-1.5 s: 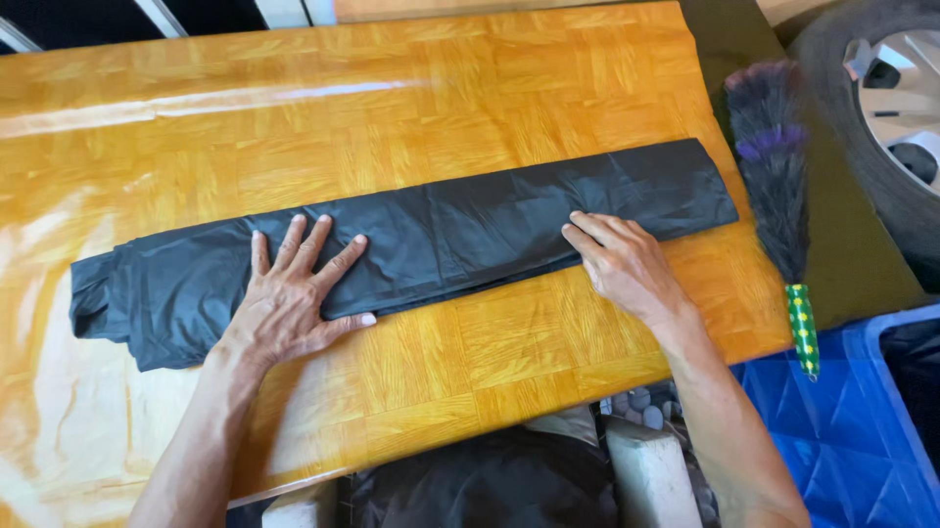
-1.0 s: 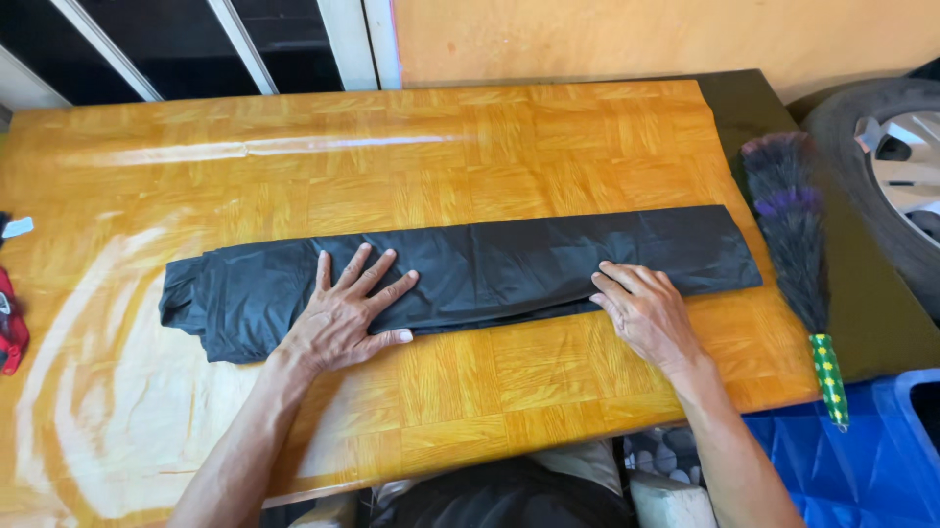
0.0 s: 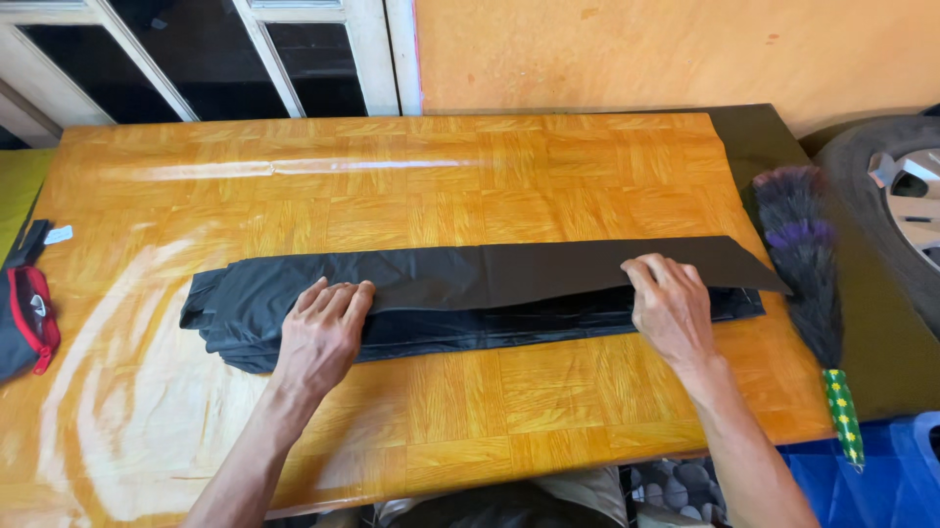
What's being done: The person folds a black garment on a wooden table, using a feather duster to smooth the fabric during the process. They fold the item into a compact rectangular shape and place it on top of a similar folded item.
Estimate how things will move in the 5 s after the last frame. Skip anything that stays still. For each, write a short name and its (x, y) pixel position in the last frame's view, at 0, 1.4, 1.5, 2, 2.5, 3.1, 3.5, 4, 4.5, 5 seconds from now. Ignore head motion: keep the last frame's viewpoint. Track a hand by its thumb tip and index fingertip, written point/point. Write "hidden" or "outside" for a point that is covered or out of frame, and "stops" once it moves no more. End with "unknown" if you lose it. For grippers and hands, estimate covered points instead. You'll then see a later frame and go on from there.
black garment with red stripe: (473, 293) (464, 260) (465, 259) (461, 257) (473, 253) (473, 256) (476, 255) (475, 254) (475, 256) (458, 257)
left hand: (361, 306)/(370, 286) (378, 194)/(384, 139) (414, 211)/(409, 159) (460, 268)/(432, 229) stops
right hand: (641, 279)/(627, 271) (540, 252)/(543, 221) (539, 253)/(542, 222) (540, 251)/(539, 221) (523, 243)/(537, 210) (606, 199)/(627, 183) (624, 187)/(647, 168) (622, 184)/(655, 163) (600, 228)/(621, 202) (745, 259)/(789, 233)

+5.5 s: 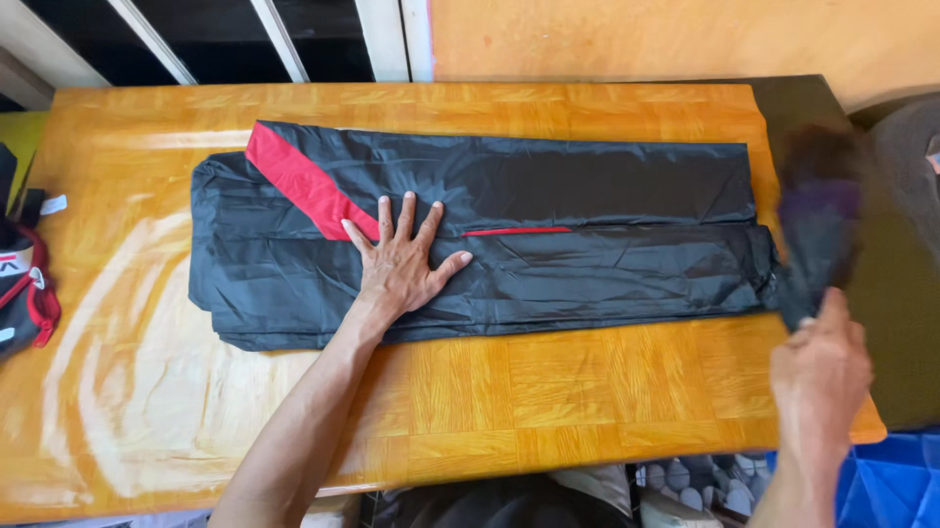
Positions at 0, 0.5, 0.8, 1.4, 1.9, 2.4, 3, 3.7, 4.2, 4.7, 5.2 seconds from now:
feather duster with green handle: (812, 264) (602, 240) (855, 297) (652, 249) (350, 209) (515, 185) (841, 267) (847, 272) (842, 269) (584, 269) (528, 240)
left hand: (468, 253)/(440, 203) (472, 253)/(444, 210) (470, 253)/(442, 203) (466, 252)/(408, 185) (459, 247)/(392, 181) (462, 245)/(409, 189) (478, 264)/(465, 219) (482, 237)/(480, 246) (490, 242)/(479, 185) (472, 277)/(432, 219) (421, 247)/(351, 181)
right hand: (815, 338)/(834, 294) (649, 330)/(634, 274) (844, 370)/(872, 317) (672, 346)/(673, 282) (440, 256)/(399, 222) (573, 252)/(555, 211) (840, 336)/(860, 300) (849, 323)/(860, 302) (840, 325)/(860, 290) (636, 359)/(606, 296) (576, 336)/(556, 272)

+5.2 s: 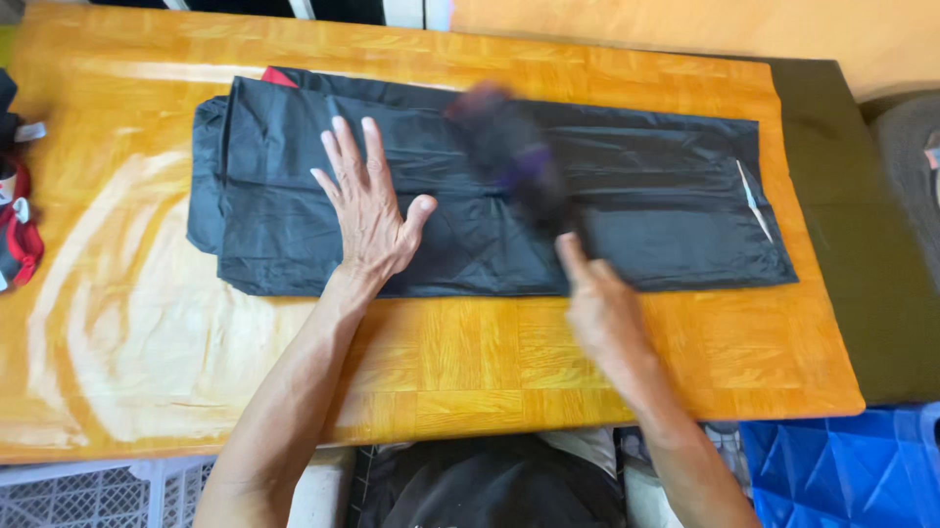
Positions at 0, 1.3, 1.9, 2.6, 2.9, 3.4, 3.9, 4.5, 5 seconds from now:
feather duster with green handle: (543, 202) (446, 279) (765, 239) (782, 253) (845, 267) (862, 263) (853, 247) (848, 244) (844, 242)
left hand: (438, 200)/(368, 125) (299, 146)/(312, 139) (210, 136)/(247, 123) (333, 177)/(284, 130) (374, 163)/(353, 111) (438, 138)/(423, 128) (476, 315)/(455, 257) (483, 219)/(478, 184) (506, 238)/(490, 193)
right hand: (583, 301)/(569, 237) (504, 343)/(467, 301) (775, 322)/(781, 279) (788, 338)/(794, 289) (827, 337)/(852, 296) (826, 331)/(859, 288) (833, 312)/(854, 273) (829, 293)/(857, 269) (828, 292)/(856, 269)

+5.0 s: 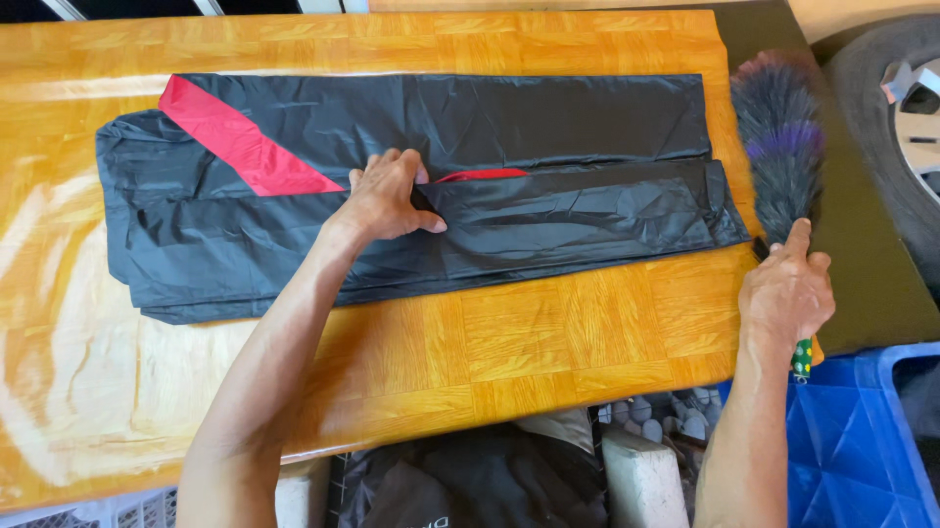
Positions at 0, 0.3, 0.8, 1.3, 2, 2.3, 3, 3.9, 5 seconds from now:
black garment with red stripe: (417, 186) (416, 185) (414, 185) (410, 185) (421, 187) (438, 238) (411, 245) (413, 245) (396, 245)
feather duster with green handle: (786, 198) (786, 197) (786, 197) (786, 200) (787, 198) (785, 198) (770, 212) stops
left hand: (444, 230)/(422, 184) (438, 229)/(432, 199) (441, 228)/(439, 187) (402, 102)/(405, 76) (384, 109)/(393, 122) (402, 227)/(413, 240) (451, 251)/(433, 182) (458, 284)/(411, 199) (339, 246)/(288, 202)
right hand: (780, 249)/(806, 223) (778, 250)/(805, 222) (778, 249)/(802, 221) (779, 252)/(804, 223) (778, 250)/(807, 224) (779, 251)/(805, 224) (552, 165)/(562, 120) (445, 231)/(465, 174) (360, 244)/(368, 187)

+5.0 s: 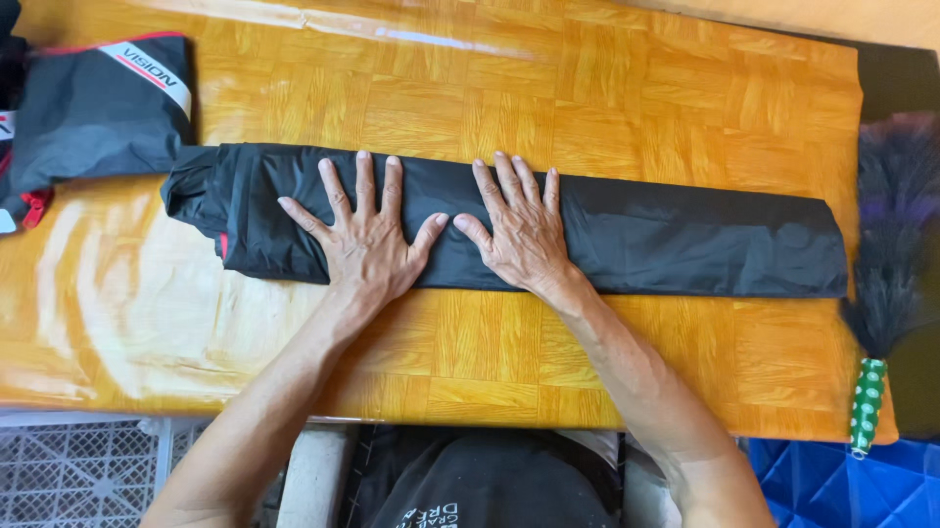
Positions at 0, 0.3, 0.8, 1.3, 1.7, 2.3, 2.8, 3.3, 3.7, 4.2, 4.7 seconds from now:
black garment with red stripe: (492, 227) (518, 228) (525, 225) (536, 226) (533, 227) (533, 224) (540, 225) (547, 228) (542, 227) (534, 225) (533, 224)
left hand: (439, 218)/(395, 162) (455, 210)/(412, 151) (411, 197)/(367, 143) (409, 193)/(364, 142) (378, 174)/(316, 129) (356, 157)/(294, 120) (351, 166)/(304, 126) (351, 166)/(330, 117) (351, 170)/(333, 130) (354, 183)/(344, 138) (371, 200)/(357, 139)
right hand: (456, 219)/(475, 162) (471, 214)/(491, 158) (470, 219)/(499, 156) (428, 217)/(436, 162) (424, 222)/(434, 163) (414, 238)/(434, 165) (415, 240)/(428, 167) (415, 240)/(428, 169) (370, 203)/(368, 156) (341, 237)/(351, 158) (349, 242)/(373, 150)

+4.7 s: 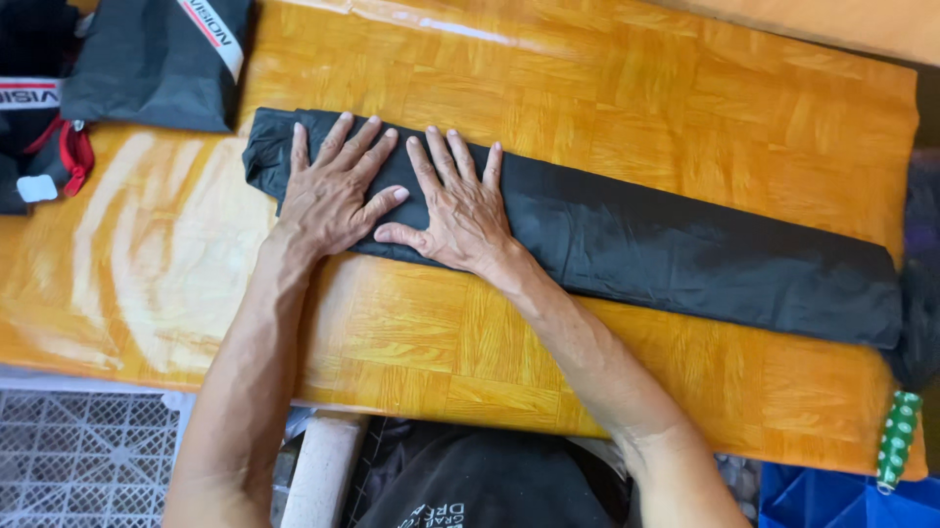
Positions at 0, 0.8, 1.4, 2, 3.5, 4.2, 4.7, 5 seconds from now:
black garment with red stripe: (566, 229) (511, 217) (507, 212) (526, 213) (526, 219) stops
left hand: (404, 195)/(393, 132) (481, 233)/(479, 171) (527, 232)/(505, 171) (526, 284)/(534, 204) (525, 296)/(537, 205) stops
right hand: (379, 235)/(409, 144) (471, 236)/(509, 165) (583, 229)/(623, 174) (751, 237)/(782, 206) (771, 210)/(784, 210) (774, 227)/(769, 217) stops

